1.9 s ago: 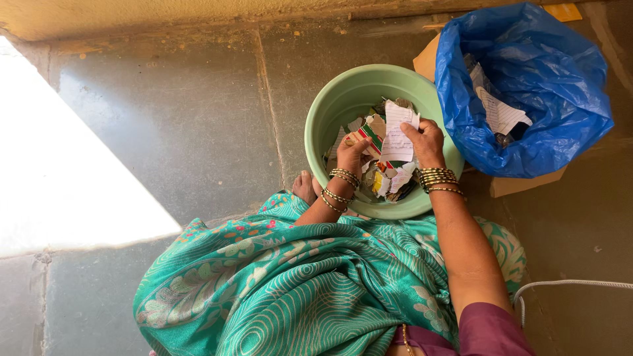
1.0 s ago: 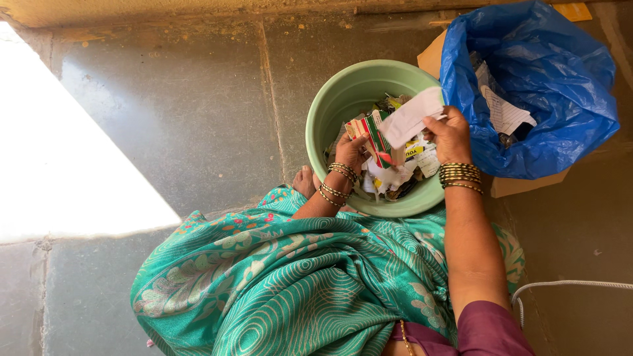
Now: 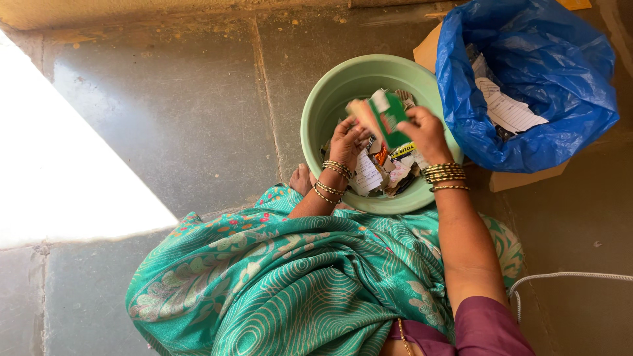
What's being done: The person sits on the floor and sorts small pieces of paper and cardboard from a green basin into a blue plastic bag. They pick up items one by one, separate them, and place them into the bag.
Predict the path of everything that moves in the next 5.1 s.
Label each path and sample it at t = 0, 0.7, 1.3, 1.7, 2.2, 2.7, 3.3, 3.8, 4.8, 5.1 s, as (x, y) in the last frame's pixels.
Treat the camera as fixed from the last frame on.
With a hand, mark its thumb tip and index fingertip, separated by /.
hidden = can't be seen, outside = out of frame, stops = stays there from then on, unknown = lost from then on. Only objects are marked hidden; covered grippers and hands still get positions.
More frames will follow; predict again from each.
green and red carton piece: (384, 119) (504, 110) stops
crumpled white lined paper: (368, 173) (368, 173) (360, 166) (534, 98) (533, 121) stops
left hand: (359, 126)/(355, 116) (332, 114)/(321, 108) (333, 117)/(328, 112) (333, 118)/(329, 114) (335, 120)/(331, 116) (333, 121)/(331, 117) (334, 124)/(332, 121) (334, 123)/(332, 119) (386, 155)/(375, 138) (380, 157)/(375, 142)
right hand: (402, 123)/(406, 113) (388, 131)/(386, 129) (362, 161)/(357, 142) (530, 106)/(556, 91) (349, 157)/(350, 134) (341, 163)/(350, 130) (339, 164)/(345, 130) (339, 170)/(337, 155) (388, 134)/(380, 132) (400, 129)/(392, 130)

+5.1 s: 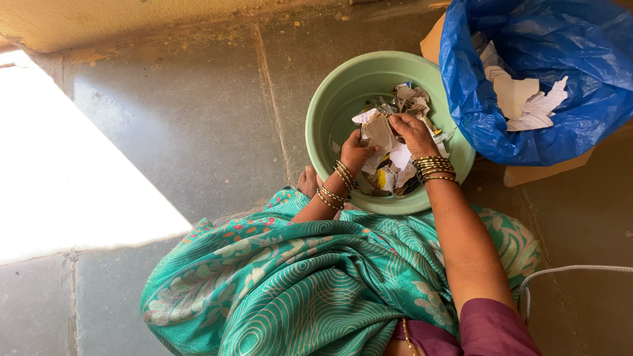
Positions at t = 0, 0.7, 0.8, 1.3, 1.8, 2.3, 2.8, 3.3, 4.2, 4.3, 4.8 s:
small corrugated cardboard piece: (398, 129) (509, 69) (536, 85) (533, 107) stops
long lined paper strip: (366, 117) (357, 113) (360, 114) (394, 132) (408, 129) (392, 128) (380, 114) (506, 58) (467, 83) stops
beige card piece: (378, 133) (377, 131) (379, 133) (393, 155) (393, 152) (383, 137) (375, 128) (368, 125) (374, 125) (374, 124) (417, 98)
yellow and black printed card: hidden hidden hidden hidden (376, 147) (379, 164) (377, 151) (371, 150) (376, 152) stops
left hand: (378, 148)/(373, 134) (376, 146)/(374, 131) (378, 147)/(375, 132) (385, 164)/(388, 144) (385, 162)/(388, 144) (374, 149)/(377, 131) (368, 141)/(367, 128) (361, 136)/(358, 128) (367, 138)/(364, 129) (366, 139)/(364, 129) (363, 136)/(359, 127)
right hand: (394, 119)/(387, 120) (512, 82)/(534, 74) (514, 87)/(559, 75) (401, 127)/(395, 116) (422, 122)/(412, 126) (417, 124)/(413, 124) (428, 104)/(437, 100) (538, 90)/(547, 93) (377, 132)/(387, 120) (379, 129)/(388, 120) (429, 101)/(438, 90)

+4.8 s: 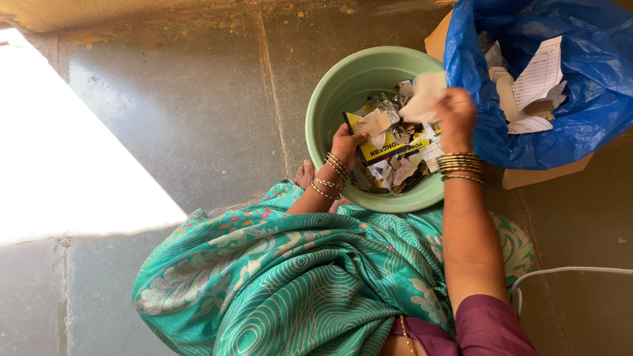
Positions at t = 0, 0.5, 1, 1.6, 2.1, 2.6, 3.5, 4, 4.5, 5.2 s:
small tan cardboard scrap: (376, 122) (376, 122) (387, 124) (416, 98) (508, 107) hidden hidden hidden hidden hidden
white rounded card scrap: (379, 137) (382, 137) (386, 137) (373, 128) (380, 129) (509, 81) hidden hidden hidden hidden
yellow and black printed card: (381, 146) (382, 148) (383, 151) (381, 149) (383, 148) (379, 140) (408, 96) (515, 69) stops
left hand: (366, 133)/(362, 124) (367, 132)/(363, 125) (376, 138)/(374, 128) (367, 134)/(363, 126) (368, 134)/(367, 127) (362, 131)/(363, 125) (357, 134)/(348, 118) (354, 132)/(341, 120) stops
right hand: (435, 100)/(444, 90) (414, 110)/(420, 100) (397, 117)/(403, 100) (441, 97)/(444, 93) (403, 116)/(411, 97) (524, 96)/(561, 82) (431, 105)/(431, 88) (459, 97)/(467, 81) (376, 150)/(391, 136) (362, 153)/(379, 130)

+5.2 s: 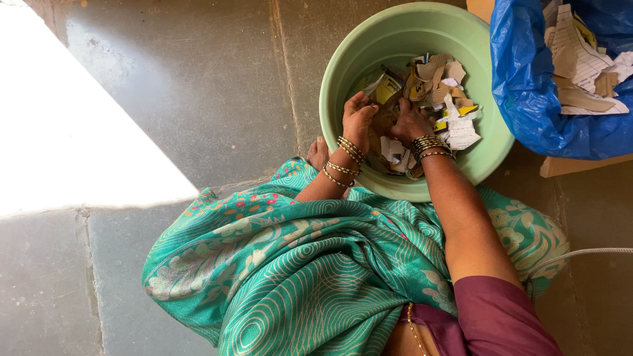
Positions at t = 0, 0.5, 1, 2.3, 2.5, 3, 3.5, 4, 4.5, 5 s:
clear plastic blister pack: hidden hidden hidden (395, 85) (401, 85) (386, 78) (402, 92) (399, 82) (397, 87) (425, 106)
torn brown cardboard piece: hidden hidden hidden (395, 114) (402, 125) (418, 106) (412, 106) (434, 106) (585, 72) (588, 104)
brown cardboard strip: hidden hidden hidden hidden hidden hidden (390, 103) (389, 108) (387, 112) (398, 124)
left hand: (374, 109)/(363, 93) (371, 110)/(360, 94) (368, 109)/(359, 95) (375, 100)/(364, 96) (379, 100)/(387, 96) (376, 104)/(375, 91) (383, 111)/(396, 104) (383, 113)/(382, 105) (381, 114)/(379, 108) (392, 124)/(393, 117)
right hand: (381, 131)/(403, 104) (367, 122)/(400, 90) (365, 131)/(362, 107) (398, 129)/(389, 96) (402, 141)/(392, 104) (422, 124)/(419, 101) (416, 120)/(410, 109) (430, 115)/(429, 90) (571, 96)/(618, 58) (444, 121)/(455, 90)

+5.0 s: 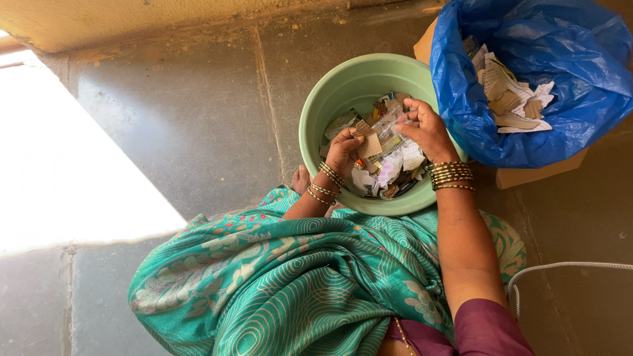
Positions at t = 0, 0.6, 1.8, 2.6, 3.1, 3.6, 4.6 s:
clear plastic blister pack: (390, 125) (519, 70) (509, 83) stops
brown cardboard strip: (367, 139) (348, 128) (515, 105) stops
yellow packaging scrap: hidden hidden (353, 124) (361, 127) (366, 128) (368, 139) (499, 57)
bright green wrapper scrap: hidden hidden (340, 118) (343, 111) (364, 98) (349, 114) (350, 122)
left hand: (361, 137)/(361, 132) (342, 130)/(343, 125) (325, 115)/(317, 99) (325, 116)/(319, 102) (331, 114)/(324, 101) (352, 125)/(350, 121) (348, 129)/(347, 128)
right hand: (399, 127)/(405, 103) (508, 93)/(559, 81) (392, 114)/(390, 105) (347, 132)/(342, 122) (368, 116)/(364, 114) (368, 141)/(368, 133) (421, 102)/(430, 88)

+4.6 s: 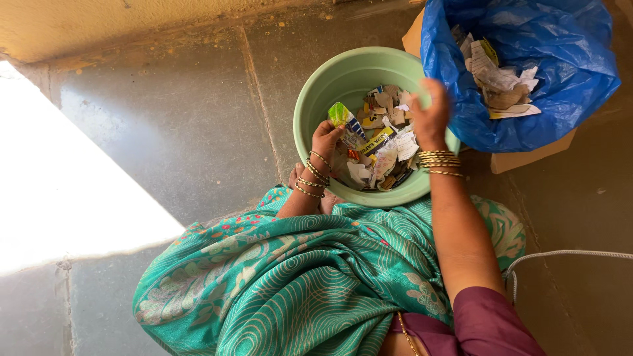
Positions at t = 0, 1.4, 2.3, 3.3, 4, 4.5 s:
bunch of cardboard and paper scraps: hidden hidden hidden hidden (342, 163) (382, 101)
left hand: (343, 126)/(341, 124) (315, 113)/(313, 106) (318, 112)/(316, 104) (319, 112)/(318, 105) (318, 112)/(317, 105) (325, 113)/(322, 106)
right hand: (415, 95)/(423, 80) (336, 139)/(339, 102) (329, 161)/(331, 145) (328, 166)/(329, 155) (339, 172)/(330, 155) (376, 101)/(378, 79)

